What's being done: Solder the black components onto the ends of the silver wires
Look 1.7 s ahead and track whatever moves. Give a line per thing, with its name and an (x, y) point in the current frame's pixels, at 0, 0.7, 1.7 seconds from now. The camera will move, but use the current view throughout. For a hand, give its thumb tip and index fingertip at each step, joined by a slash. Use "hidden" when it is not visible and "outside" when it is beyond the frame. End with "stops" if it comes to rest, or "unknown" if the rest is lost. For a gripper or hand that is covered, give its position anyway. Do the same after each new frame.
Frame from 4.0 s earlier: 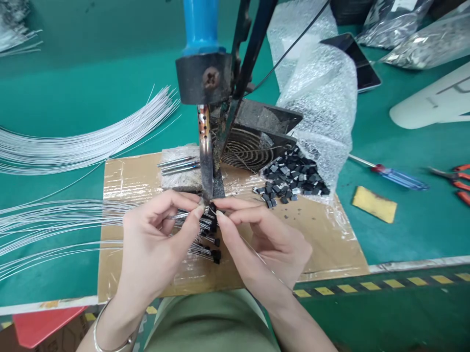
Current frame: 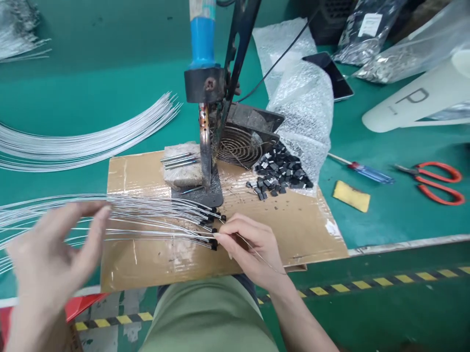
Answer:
right hand: (217, 235)/(221, 247) (241, 220)/(219, 233) (216, 231)/(216, 243)

